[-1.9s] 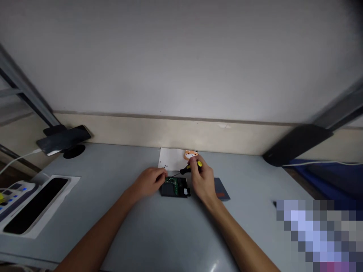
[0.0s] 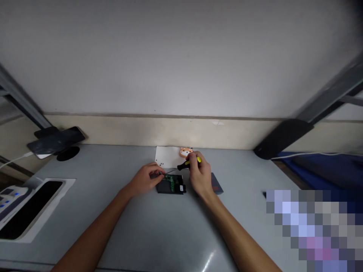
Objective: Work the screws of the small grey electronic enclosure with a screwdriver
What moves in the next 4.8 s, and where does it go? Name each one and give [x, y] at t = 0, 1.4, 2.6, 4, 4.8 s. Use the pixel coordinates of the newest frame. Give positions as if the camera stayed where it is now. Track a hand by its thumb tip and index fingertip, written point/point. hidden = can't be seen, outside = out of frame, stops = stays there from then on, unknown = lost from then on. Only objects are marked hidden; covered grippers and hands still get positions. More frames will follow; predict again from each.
black and yellow screwdriver: [184, 165] [185, 165] [179, 162] [165, 159] [171, 165]
right hand: [191, 153]/[187, 162] [191, 153]/[188, 160] [184, 157]/[182, 152] [165, 156]/[161, 154] [168, 153]/[173, 154]

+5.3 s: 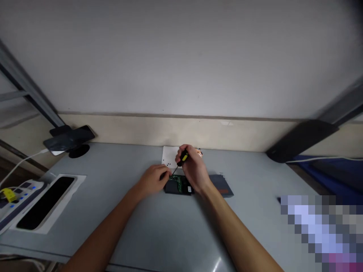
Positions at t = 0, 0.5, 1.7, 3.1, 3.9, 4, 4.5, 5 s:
black and yellow screwdriver: [180, 162] [183, 161] [183, 163] [182, 161] [197, 152] [216, 148] [230, 187] [226, 189]
grey vented enclosure cover: [220, 186] [220, 186] [220, 186] [220, 186] [220, 186] [220, 186] [214, 189] [211, 191]
left hand: [169, 173]/[173, 177] [169, 173]/[172, 178] [169, 173]/[173, 178] [169, 174]/[172, 177] [169, 174]/[173, 178] [169, 174]/[173, 178] [169, 196]/[176, 172] [169, 195]/[175, 169]
right hand: [189, 146]/[182, 149] [193, 144]/[179, 150] [184, 150]/[181, 155] [190, 146]/[182, 146] [201, 141]/[201, 143] [217, 139]/[218, 139] [216, 192]/[210, 178] [215, 199]/[208, 180]

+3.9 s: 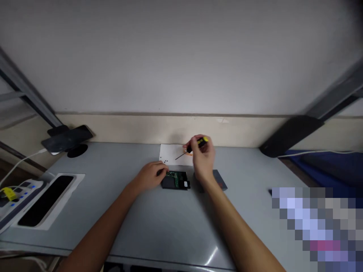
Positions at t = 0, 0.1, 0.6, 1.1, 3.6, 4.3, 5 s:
black and yellow screwdriver: [192, 148] [209, 143] [223, 181] [219, 182] [205, 168] [191, 158] [192, 155]
enclosure base with green circuit board: [175, 181] [175, 181] [176, 180] [177, 180] hidden hidden [180, 175]
grey vented enclosure cover: [216, 181] [216, 181] [208, 181] [205, 183] [179, 179] [183, 176] [181, 167]
left hand: [166, 170]/[170, 174] [166, 170]/[170, 174] [166, 190]/[173, 168] [167, 190]/[172, 165] [174, 193]/[178, 168] [175, 180]/[178, 171] [174, 171]/[175, 170]
right hand: [195, 137]/[195, 139] [210, 134]/[211, 134] [211, 186]/[205, 173] [210, 192]/[203, 175] [206, 151]/[204, 167] [196, 148]/[190, 156] [201, 146]/[193, 154]

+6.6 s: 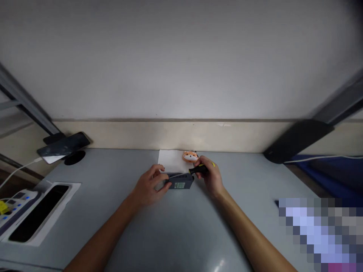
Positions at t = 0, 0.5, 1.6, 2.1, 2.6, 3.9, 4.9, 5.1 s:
black and yellow screwdriver: [195, 170] [196, 169] [185, 167] [185, 167] [194, 162] [210, 168] [204, 179] [203, 179]
left hand: [169, 182]/[169, 180] [169, 183]/[169, 181] [166, 182]/[170, 180] [165, 184]/[173, 184] [172, 184]/[179, 181] [173, 182]/[179, 182] [174, 183]/[182, 181] [174, 183]/[183, 181]
right hand: [202, 157]/[195, 167] [203, 157]/[198, 165] [191, 158]/[186, 165] [190, 159]/[186, 166] [201, 154]/[194, 160] [215, 155]/[211, 164] [201, 163]/[203, 174] [200, 163]/[202, 174]

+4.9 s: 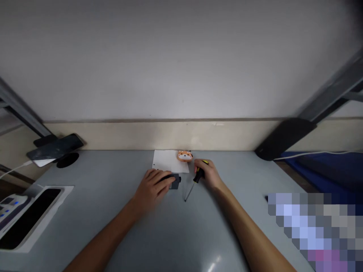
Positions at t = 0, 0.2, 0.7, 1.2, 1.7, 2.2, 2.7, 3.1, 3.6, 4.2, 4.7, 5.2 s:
black and yellow screwdriver: [197, 178] [197, 177] [204, 166] [198, 167] [198, 168] [195, 163] [196, 163] [194, 163] [176, 164] [173, 166] [187, 158] [193, 163]
grey vented enclosure cover: [172, 177] [172, 177] [172, 176] [172, 176] [173, 176] [174, 177] [169, 176] [170, 190] [172, 195] [171, 193] [176, 193] [174, 181]
left hand: [168, 183]/[176, 180] [168, 182]/[177, 180] [170, 182]/[176, 182] [171, 181]/[176, 181] [170, 182]/[177, 179] [169, 184]/[179, 181] [159, 180]/[160, 177] [161, 172]/[161, 174] [163, 189]/[164, 178] [161, 197]/[163, 183] [166, 191]/[169, 184] [161, 172]/[165, 181]
right hand: [195, 161]/[197, 172] [194, 162]/[196, 173] [209, 153]/[207, 159] [203, 154]/[201, 161] [202, 155]/[201, 161] [203, 154]/[200, 159] [204, 154]/[198, 159] [201, 154]/[195, 159] [179, 163]/[176, 164] [177, 164]/[173, 165] [197, 151]/[190, 156] [203, 154]/[199, 159]

